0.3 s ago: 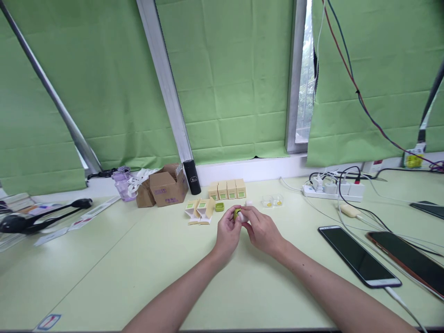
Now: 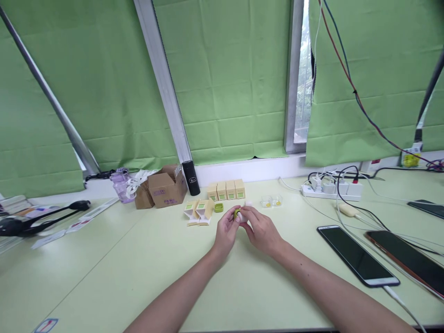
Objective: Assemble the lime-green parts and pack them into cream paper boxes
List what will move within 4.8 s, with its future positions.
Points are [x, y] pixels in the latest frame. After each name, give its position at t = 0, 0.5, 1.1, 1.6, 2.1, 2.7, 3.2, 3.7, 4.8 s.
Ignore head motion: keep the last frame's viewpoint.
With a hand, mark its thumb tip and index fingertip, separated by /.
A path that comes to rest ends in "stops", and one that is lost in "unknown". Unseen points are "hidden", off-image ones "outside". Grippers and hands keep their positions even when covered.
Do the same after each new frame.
lime-green plastic lid: [237, 214] [236, 216] [237, 217] [241, 216] [241, 216] [241, 217] [241, 220] [238, 214] [228, 208]
clear plastic cup with yellow piece: [276, 202] [276, 202] [276, 202] [276, 202] [276, 202] [276, 202] [276, 202] [276, 202] [252, 208]
left hand: [242, 217]/[241, 207] [245, 218]/[243, 209] [245, 218]/[243, 210] [245, 218]/[243, 209] [241, 216]/[240, 206] [234, 222]/[242, 211] [234, 222]/[243, 214] [236, 220]/[236, 209] [229, 212]/[226, 204]
right hand: [244, 220]/[238, 212] [246, 222]/[238, 215] [246, 222]/[238, 215] [245, 225]/[240, 210] [245, 222]/[243, 209] [246, 213]/[246, 211] [247, 212]/[243, 217] [279, 202]/[282, 192] [259, 202]/[254, 205]

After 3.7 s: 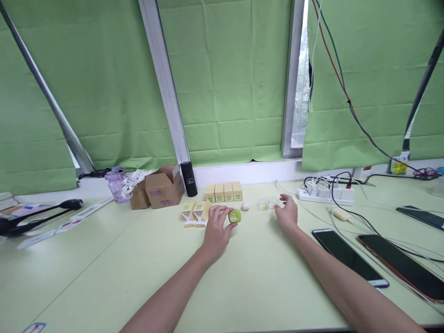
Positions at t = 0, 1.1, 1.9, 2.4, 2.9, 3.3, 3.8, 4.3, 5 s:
lime-green plastic lid: [235, 216] [226, 210] [229, 204] [232, 209] [235, 213] [238, 216] [240, 215] [241, 216] [244, 213]
clear plastic cup with yellow piece: [273, 204] [250, 210] [247, 216] [242, 217] [237, 222] [239, 225] [239, 225] [241, 221] [244, 219]
left hand: [233, 222]/[234, 211] [227, 214]/[223, 206] [231, 203]/[232, 206] [234, 209]/[236, 213] [235, 213]/[235, 214] [238, 216]/[237, 212] [237, 215]/[236, 211] [240, 221]/[238, 213] [234, 215]/[234, 209]
right hand: [276, 206]/[279, 196] [256, 205]/[252, 208] [245, 216]/[250, 211] [249, 214]/[247, 211] [243, 222]/[245, 216] [240, 226]/[243, 214] [240, 226]/[243, 211] [243, 221]/[244, 212] [250, 215]/[249, 207]

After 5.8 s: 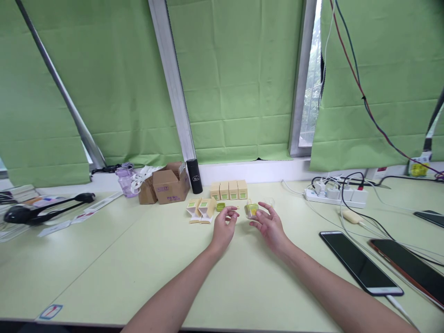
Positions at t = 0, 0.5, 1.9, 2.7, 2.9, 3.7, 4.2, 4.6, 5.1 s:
lime-green plastic lid: [253, 208] [248, 217] [249, 219] hidden hidden hidden [251, 220] stops
clear plastic cup with yellow piece: [252, 213] [248, 223] [249, 226] stops
cream paper box: [206, 209] [208, 204] [213, 192] [253, 204] [248, 210] [242, 216] [236, 209] [238, 207] [241, 211]
left hand: [237, 213]/[237, 210] [215, 210]/[215, 201] [215, 202]/[212, 193] [242, 222]/[241, 207] [239, 219]/[237, 203] [235, 219]/[236, 213] [238, 217]/[232, 203] [235, 213]/[230, 198] [233, 210]/[229, 200]
right hand: [256, 212]/[260, 204] [250, 225]/[252, 209] [250, 220]/[248, 208] [250, 215]/[250, 209] [249, 219]/[249, 207] [259, 219]/[256, 203] [256, 218]/[254, 204] [256, 219]/[253, 205] [254, 223]/[246, 208]

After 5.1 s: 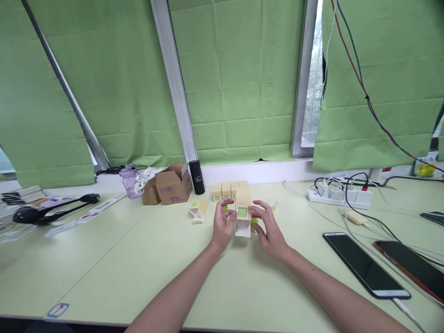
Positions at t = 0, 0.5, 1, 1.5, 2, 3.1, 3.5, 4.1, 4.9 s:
left hand: [235, 211]/[231, 201] [237, 214]/[235, 203] [243, 218]/[242, 207] [243, 217]/[241, 208] [243, 218]/[242, 209] [251, 231]/[246, 204] [251, 229]/[244, 204] [245, 221]/[240, 206] [244, 219]/[238, 207]
right hand: [257, 224]/[249, 209] [257, 220]/[251, 208] [255, 220]/[251, 207] [254, 221]/[250, 207] [254, 220]/[251, 207] [258, 214]/[255, 204] [256, 215]/[253, 206] [255, 219]/[249, 208] [252, 223]/[249, 209]

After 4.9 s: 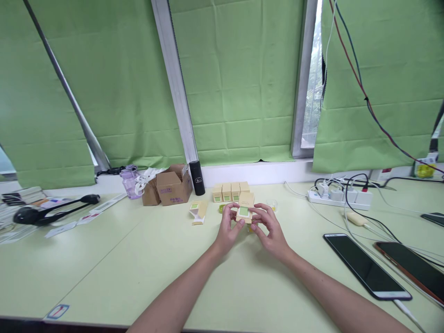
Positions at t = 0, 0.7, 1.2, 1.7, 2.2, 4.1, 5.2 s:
lime-green plastic lid: hidden hidden hidden hidden hidden [258, 218] [258, 201]
clear plastic cup with yellow piece: [251, 229] [251, 229] [251, 229] [251, 229] [251, 229] [257, 224] [258, 207]
cream paper box: [245, 209] [246, 208] [246, 209] [245, 209] [246, 208] [241, 223] [250, 230]
right hand: [253, 224]/[250, 210] [253, 221]/[249, 210] [253, 220]/[249, 212] [253, 220]/[249, 212] [253, 220]/[249, 212] [261, 223]/[258, 214] [263, 208]/[262, 197]

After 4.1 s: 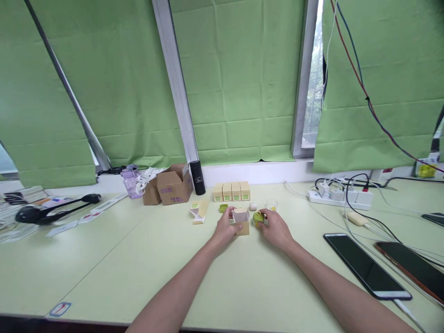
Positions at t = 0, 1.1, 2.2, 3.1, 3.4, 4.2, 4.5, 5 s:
lime-green plastic lid: [258, 217] [259, 201] [250, 220] [249, 225] stops
clear plastic cup with yellow piece: [257, 224] [258, 207] [250, 225] hidden hidden hidden hidden hidden
cream paper box: [241, 223] [250, 229] stops
left hand: [241, 226]/[238, 212] [242, 220]/[244, 210] [239, 224]/[243, 210] [238, 225]/[243, 209] [238, 224]/[243, 210] [244, 220]/[242, 210] [248, 219]/[242, 210] [249, 222]/[242, 211]
right hand: [262, 223]/[259, 214] [263, 208]/[262, 197] [256, 226]/[252, 219] [252, 220]/[249, 223] [256, 216]/[251, 217] [258, 215]/[258, 210] stops

